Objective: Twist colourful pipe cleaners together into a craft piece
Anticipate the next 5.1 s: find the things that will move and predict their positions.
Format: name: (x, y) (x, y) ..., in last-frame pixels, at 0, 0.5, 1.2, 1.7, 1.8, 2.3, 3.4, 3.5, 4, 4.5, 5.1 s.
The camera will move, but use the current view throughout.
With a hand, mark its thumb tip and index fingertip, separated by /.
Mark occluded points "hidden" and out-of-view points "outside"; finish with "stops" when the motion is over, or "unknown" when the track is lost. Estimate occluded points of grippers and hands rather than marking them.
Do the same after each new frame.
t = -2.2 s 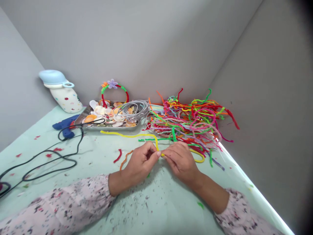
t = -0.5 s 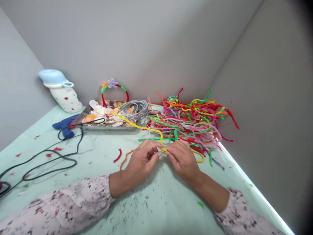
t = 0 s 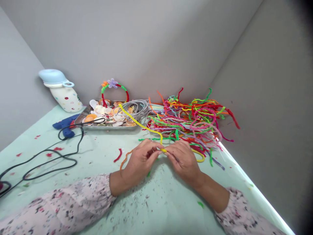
yellow pipe cleaner: (146, 129) (150, 132) (149, 133) (151, 131) (152, 131) (152, 131) (132, 152) (135, 151) (140, 148) (142, 148) (145, 148)
hoop wrapped in green and pink pipe cleaners: (176, 138) (178, 137) (178, 137) (178, 137) (179, 137) (180, 135) (171, 140) (170, 140) (171, 140) (176, 139) (176, 137)
left hand: (160, 152)/(163, 149) (159, 150)/(162, 151) (159, 151)/(161, 153) (157, 149)/(156, 141) (157, 148)/(155, 139) (154, 143)/(147, 128) (163, 155)/(163, 154) (161, 154)/(161, 155) (162, 153)/(158, 160) (161, 153)/(156, 161) (159, 153)/(160, 149)
right hand: (167, 153)/(163, 152) (167, 153)/(163, 152) (167, 153)/(162, 152) (168, 150)/(165, 150) (169, 149)/(166, 149) (176, 143)/(174, 143) (167, 155)/(165, 155) (166, 156)/(164, 156) (166, 157)/(162, 156) (166, 156)/(161, 154) (169, 151)/(165, 150)

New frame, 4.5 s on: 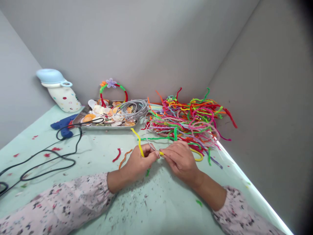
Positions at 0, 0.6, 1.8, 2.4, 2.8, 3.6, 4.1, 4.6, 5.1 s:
yellow pipe cleaner: (140, 147) (144, 147) (137, 141) (140, 135) (140, 133) (142, 130) (142, 130) (145, 127) (145, 128)
left hand: (160, 152)/(155, 160) (158, 153)/(158, 148) (157, 150)/(157, 151) (159, 150)/(157, 151) (159, 149)/(157, 150) (159, 149)/(155, 152) (159, 150)/(156, 151) (158, 151)/(162, 150) (158, 150)/(163, 148)

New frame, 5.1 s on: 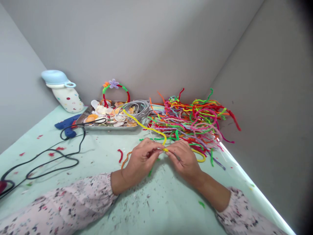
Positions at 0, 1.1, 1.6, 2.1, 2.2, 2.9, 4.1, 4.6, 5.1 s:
yellow pipe cleaner: (148, 129) (152, 130) (151, 132) (151, 133) (151, 133) (150, 135) (145, 142) (141, 151) (137, 143)
hoop wrapped in green and pink pipe cleaners: (177, 138) (179, 137) (179, 137) (180, 136) (180, 136) (177, 136) (176, 135) (174, 137) (169, 140)
left hand: (160, 151)/(165, 149) (159, 150)/(163, 149) (159, 149)/(163, 150) (160, 149)/(162, 150) (159, 149)/(161, 152) (160, 151)/(160, 157) (161, 151)/(164, 151) (166, 160)/(165, 152) (158, 141)/(156, 145)
right hand: (168, 152)/(164, 152) (167, 153)/(164, 152) (168, 153)/(163, 151) (168, 152)/(163, 151) (169, 151)/(163, 151) (167, 154)/(162, 153) (175, 146)/(172, 145) (169, 153)/(166, 152) (171, 150)/(170, 141)

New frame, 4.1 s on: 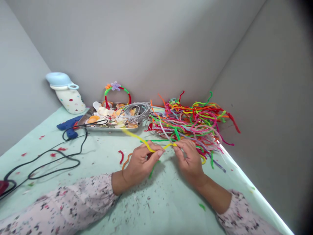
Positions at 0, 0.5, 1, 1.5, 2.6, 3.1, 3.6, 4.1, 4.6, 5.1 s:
yellow pipe cleaner: (146, 144) (142, 152) (138, 145) (143, 146) (144, 147) stops
hoop wrapped in green and pink pipe cleaners: (176, 137) (174, 138) (169, 142) (171, 141) (169, 141) (170, 142) (171, 143) (172, 141) (175, 140) (175, 139)
left hand: (162, 153)/(165, 153) (167, 161)/(165, 153) (159, 142)/(156, 146) (166, 152)/(163, 153) (164, 151)/(156, 159) (164, 152)/(155, 159) (164, 152)/(156, 159) (162, 152)/(155, 158) (164, 151)/(157, 161) (164, 153)/(158, 160)
right hand: (176, 147)/(172, 147) (170, 155)/(166, 154) (171, 151)/(171, 143) (167, 155)/(163, 154) (165, 156)/(162, 156) (165, 157)/(162, 157) (166, 158)/(162, 157) (166, 158)/(162, 157) (167, 156)/(163, 155) (167, 155)/(163, 156)

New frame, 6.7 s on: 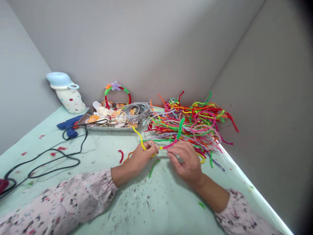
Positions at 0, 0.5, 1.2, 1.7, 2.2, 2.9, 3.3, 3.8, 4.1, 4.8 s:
yellow pipe cleaner: (142, 144) (142, 144) (143, 143) (142, 143) (144, 143) (142, 144) (142, 144) (141, 144) (151, 132) (143, 142)
hoop wrapped in green and pink pipe cleaners: (175, 140) (176, 140) (178, 142) (178, 141) (180, 145) (179, 148) (177, 154) (180, 148) (183, 139) (176, 142)
left hand: (159, 148)/(156, 153) (159, 148)/(155, 154) (160, 149)/(156, 154) (159, 148)/(156, 152) (162, 150)/(157, 155) (161, 148)/(158, 154) (160, 149)/(156, 156) (163, 150)/(159, 155) (165, 153)/(161, 149) (163, 152)/(161, 154)
right hand: (170, 153)/(168, 152) (169, 148)/(168, 151) (167, 149)/(165, 149) (169, 147)/(167, 146) (167, 150)/(165, 149) (167, 151)/(165, 150) (167, 154)/(164, 154) (168, 151)/(166, 151) (175, 141)/(174, 145) (171, 145)/(169, 149)

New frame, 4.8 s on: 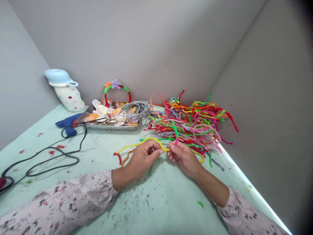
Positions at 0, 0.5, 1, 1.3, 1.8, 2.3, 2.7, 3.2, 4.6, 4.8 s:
yellow pipe cleaner: (143, 142) (142, 144) (142, 142) (143, 142) (143, 141) (143, 140) (147, 133) (148, 134) stops
hoop wrapped in green and pink pipe cleaners: (176, 142) (176, 143) (176, 144) (177, 145) (178, 149) (177, 144) stops
right hand: (171, 145)/(169, 148) (170, 147)/(168, 150) (168, 150)/(167, 152) (167, 152)/(166, 153) (166, 155)/(164, 156) (167, 150)/(166, 152) (170, 146)/(169, 149) (170, 145)/(170, 148) (169, 147)/(169, 150) (170, 148)/(169, 151)

